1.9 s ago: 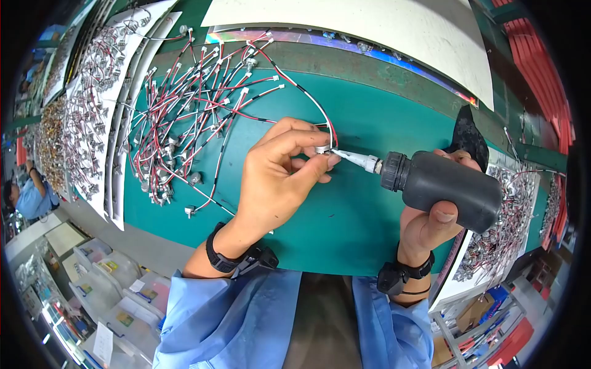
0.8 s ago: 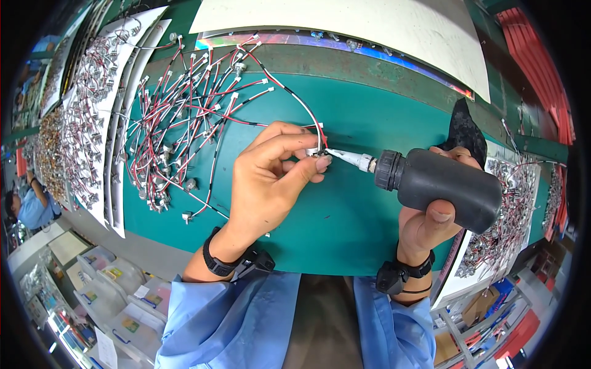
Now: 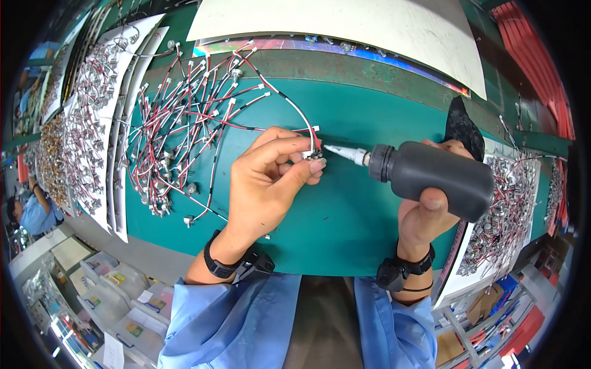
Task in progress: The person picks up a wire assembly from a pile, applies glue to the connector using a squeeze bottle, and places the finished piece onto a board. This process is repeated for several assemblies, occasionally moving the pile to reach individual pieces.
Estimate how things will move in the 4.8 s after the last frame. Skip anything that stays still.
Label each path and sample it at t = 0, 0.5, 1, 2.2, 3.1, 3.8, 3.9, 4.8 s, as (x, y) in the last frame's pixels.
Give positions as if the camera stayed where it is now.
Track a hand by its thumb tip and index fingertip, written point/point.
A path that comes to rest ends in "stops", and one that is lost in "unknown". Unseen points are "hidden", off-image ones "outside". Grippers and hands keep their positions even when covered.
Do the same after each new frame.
black squeeze glue bottle: (425, 173) (422, 135) (415, 128) (420, 117) (426, 116) (423, 116) (429, 123) (437, 185)
red-white wire assembly with metal head: (290, 101) outside outside hidden hidden hidden hidden hidden
red-white wire assembly with metal head: hidden hidden hidden hidden (112, 159) (151, 100) (219, 69) (286, 101)
left hand: (315, 166)/(317, 146) (192, 25)/(179, 17) outside (156, 184)/(153, 178) (109, 171)/(107, 163) (145, 123)/(158, 90) (226, 102)/(231, 79) (317, 162)/(319, 147)
right hand: (432, 199)/(458, 141) (433, 134)/(428, 124) (433, 124)/(423, 115) (447, 109)/(429, 114) (450, 109)/(431, 115) (450, 112)/(431, 116) (453, 118)/(433, 122) (459, 216)/(469, 150)

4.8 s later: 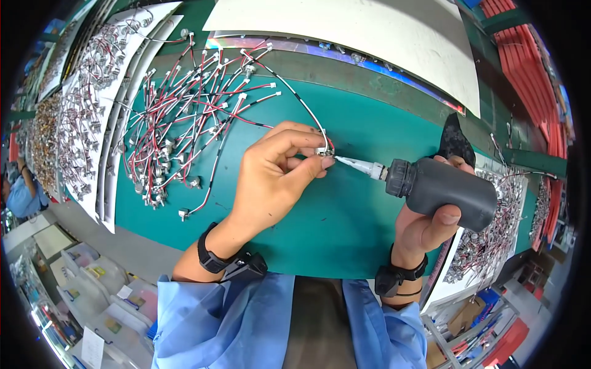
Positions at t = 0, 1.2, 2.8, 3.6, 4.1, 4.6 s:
black squeeze glue bottle: (434, 188) (431, 187) (432, 189) (424, 143) (417, 141) (424, 138)
red-white wire assembly with metal head: (299, 100) (302, 104) (302, 104) outside outside hidden
left hand: (323, 160)/(326, 146) (326, 166)/(329, 149) (322, 166)/(325, 149) outside outside (163, 152)/(161, 137)
right hand: (455, 215)/(463, 159) (443, 217)/(460, 158) (438, 217)/(463, 161) (441, 141)/(431, 144) (434, 137)/(424, 138) (450, 134)/(435, 135)

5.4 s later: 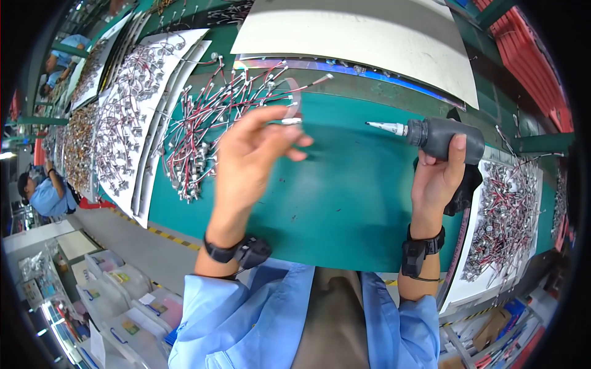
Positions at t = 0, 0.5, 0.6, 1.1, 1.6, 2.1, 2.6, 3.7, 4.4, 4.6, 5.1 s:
black squeeze glue bottle: (439, 138) (430, 162) (428, 163) (425, 163) (423, 165) (425, 167) hidden (432, 147) (387, 117) (375, 112) (366, 106)
red-white wire assembly with metal head: (292, 88) (328, 104) (329, 105) (332, 108) (331, 110) (329, 109) (329, 109) (330, 110) (383, 175) (378, 173) (370, 176)
left hand: (288, 133)/(289, 117) (329, 153)/(329, 141) (330, 154)/(330, 142) (334, 160)/(333, 145) (330, 160)/(332, 145) (329, 160)/(332, 146) (330, 160)/(332, 145) (331, 162)/(333, 148) (353, 196)/(354, 185) stops
right hand: (463, 139)/(449, 126) (452, 176)/(450, 132) (448, 178)/(449, 134) (440, 179)/(445, 133) (433, 185)/(447, 134) (434, 185)/(450, 137) unknown

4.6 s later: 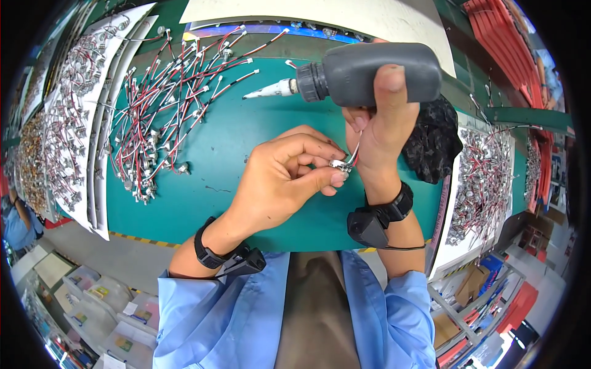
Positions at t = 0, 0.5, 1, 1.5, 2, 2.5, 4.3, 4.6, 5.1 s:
black squeeze glue bottle: (365, 75) (351, 68) (447, 91) (412, 109) (419, 116) (421, 98) (427, 103) (433, 128) (423, 142)
red-white wire assembly with metal head: (357, 145) (353, 149) (300, 100) outside outside hidden hidden hidden hidden
red-white wire assembly with metal head: hidden hidden hidden hidden hidden hidden (290, 97) (274, 83) (277, 87)
left hand: (337, 173)/(339, 159) (336, 174)/(341, 161) (273, 145)/(276, 122) outside outside outside (281, 144)/(282, 123) (309, 132)/(312, 115) (308, 136)/(310, 118)
right hand: (400, 68)/(370, 46) (380, 56)/(350, 48) (478, 106)/(450, 79) (442, 109)/(411, 91) (446, 114)/(417, 97) (450, 101)/(425, 86) (449, 101)/(429, 96) (464, 140)/(445, 97) (448, 167)/(444, 110)

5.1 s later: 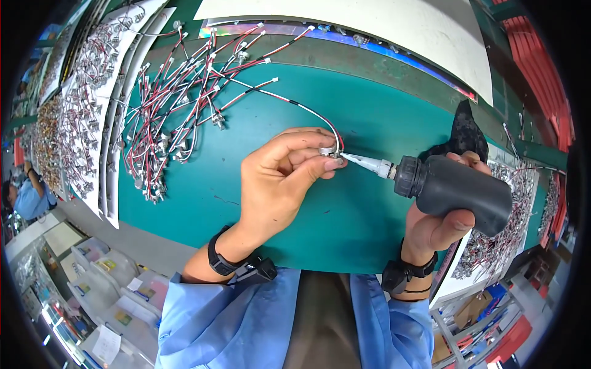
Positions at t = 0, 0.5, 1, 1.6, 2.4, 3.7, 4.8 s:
black squeeze glue bottle: (448, 189) (447, 191) (448, 190) (448, 191) (460, 149) (462, 141) (462, 153)
left hand: (325, 161)/(329, 142) (326, 162)/(331, 143) (326, 164)/(329, 142) (326, 163)/(331, 141) outside (197, 167)/(187, 161) (324, 150)/(323, 127)
right hand: (467, 228)/(477, 153) (458, 228)/(477, 156) (457, 225)/(478, 158) (457, 225)/(479, 160) (477, 156)/(470, 138) (487, 140)/(471, 138) (492, 170)/(478, 132)

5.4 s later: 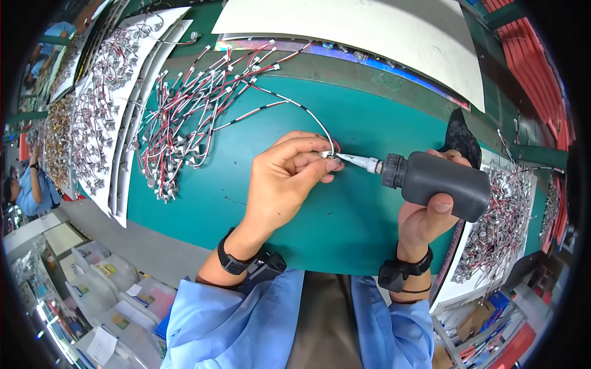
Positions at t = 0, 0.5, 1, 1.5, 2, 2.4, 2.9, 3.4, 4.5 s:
black squeeze glue bottle: (431, 181) (432, 181) (432, 182) (432, 182) (440, 153) (441, 148) (440, 147) (439, 136) (443, 137)
red-white wire assembly with metal head: (297, 104) (298, 104) (298, 105) (299, 105) (244, 81) outside outside hidden hidden

